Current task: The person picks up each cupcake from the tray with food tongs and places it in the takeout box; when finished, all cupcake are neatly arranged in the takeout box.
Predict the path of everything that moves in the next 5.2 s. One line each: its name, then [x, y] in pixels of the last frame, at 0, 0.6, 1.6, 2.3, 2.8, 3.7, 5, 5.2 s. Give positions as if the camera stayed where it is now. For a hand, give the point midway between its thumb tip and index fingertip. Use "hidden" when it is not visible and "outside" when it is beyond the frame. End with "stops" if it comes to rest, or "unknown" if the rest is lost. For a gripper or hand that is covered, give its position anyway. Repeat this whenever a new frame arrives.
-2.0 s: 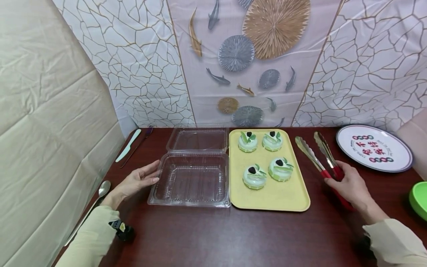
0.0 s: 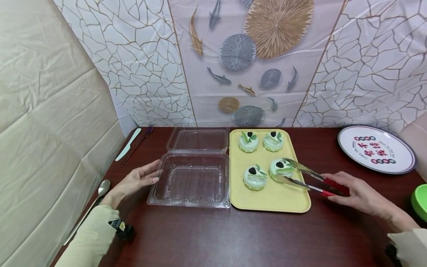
metal tongs with red handles: [322, 185] [329, 176] [222, 178] [209, 184] [210, 184] [213, 182] [302, 190] [299, 190]
green and white cupcake: [281, 170] [288, 157] [183, 176] [172, 189] stops
right hand: [327, 187] [334, 178] [229, 178] [212, 183] [213, 184] [218, 180] [306, 191] [304, 191]

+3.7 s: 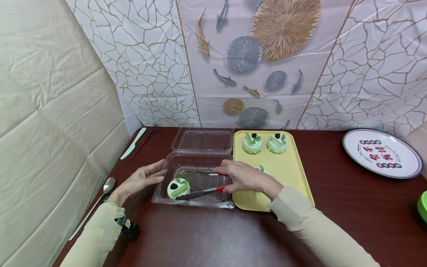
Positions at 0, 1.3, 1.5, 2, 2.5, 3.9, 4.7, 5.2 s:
metal tongs with red handles: [218, 182] [306, 191] [303, 191] [303, 192] [304, 187] [234, 170] [227, 171] [226, 171]
green and white cupcake: [260, 171] [260, 171] [260, 171] [258, 177] [261, 169] [193, 166] [191, 171] [191, 171]
right hand: [222, 180] [310, 193] [308, 193] [308, 193] [310, 188] [239, 169] [234, 170] [232, 171]

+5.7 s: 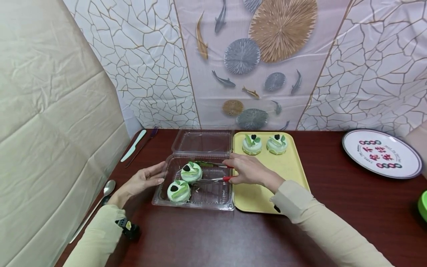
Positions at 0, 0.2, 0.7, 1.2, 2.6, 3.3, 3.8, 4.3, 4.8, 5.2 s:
metal tongs with red handles: [225, 173] [225, 173] [226, 173] [232, 171] [309, 162] [308, 162] [313, 158] [269, 170] [245, 182] [241, 181]
green and white cupcake: [276, 144] [276, 144] [276, 144] [276, 144] [276, 144] [277, 144] [279, 139] [226, 158] [205, 184] [203, 187]
right hand: [232, 172] [232, 172] [232, 171] [238, 169] [316, 164] [314, 163] [319, 160] [275, 170] [252, 181] [248, 181]

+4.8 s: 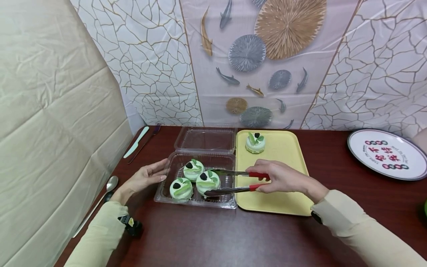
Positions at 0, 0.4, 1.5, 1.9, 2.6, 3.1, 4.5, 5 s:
metal tongs with red handles: [248, 181] [244, 180] [239, 182] [241, 181] [275, 160] [298, 157] [291, 158] [293, 160]
green and white cupcake: [207, 182] [205, 185] [205, 190] stops
right hand: [255, 180] [251, 180] [246, 182] [249, 181] [280, 160] [304, 158] [296, 158] [299, 161]

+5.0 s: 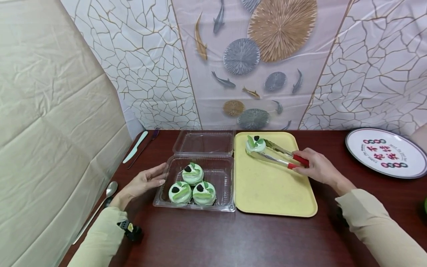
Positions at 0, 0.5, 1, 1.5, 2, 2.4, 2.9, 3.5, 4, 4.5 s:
metal tongs with red handles: [291, 161] [282, 163] [259, 173] [254, 172] [252, 171] [252, 170] [251, 171] [250, 170] stops
green and white cupcake: [256, 145] [241, 147] [216, 165] [212, 169] [213, 171] [213, 171] [214, 171] [214, 172] [212, 173] [218, 176]
right hand: [296, 161] [287, 164] [264, 172] [260, 172] [259, 171] [260, 170] [261, 172] [259, 173] stops

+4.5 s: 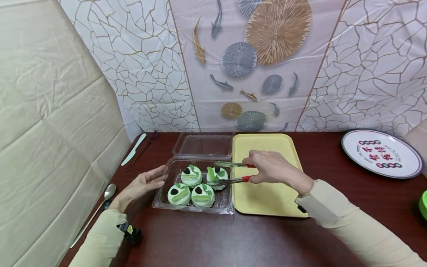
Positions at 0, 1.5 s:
metal tongs with red handles: [245, 172] [329, 172]
right hand: [255, 175] [332, 169]

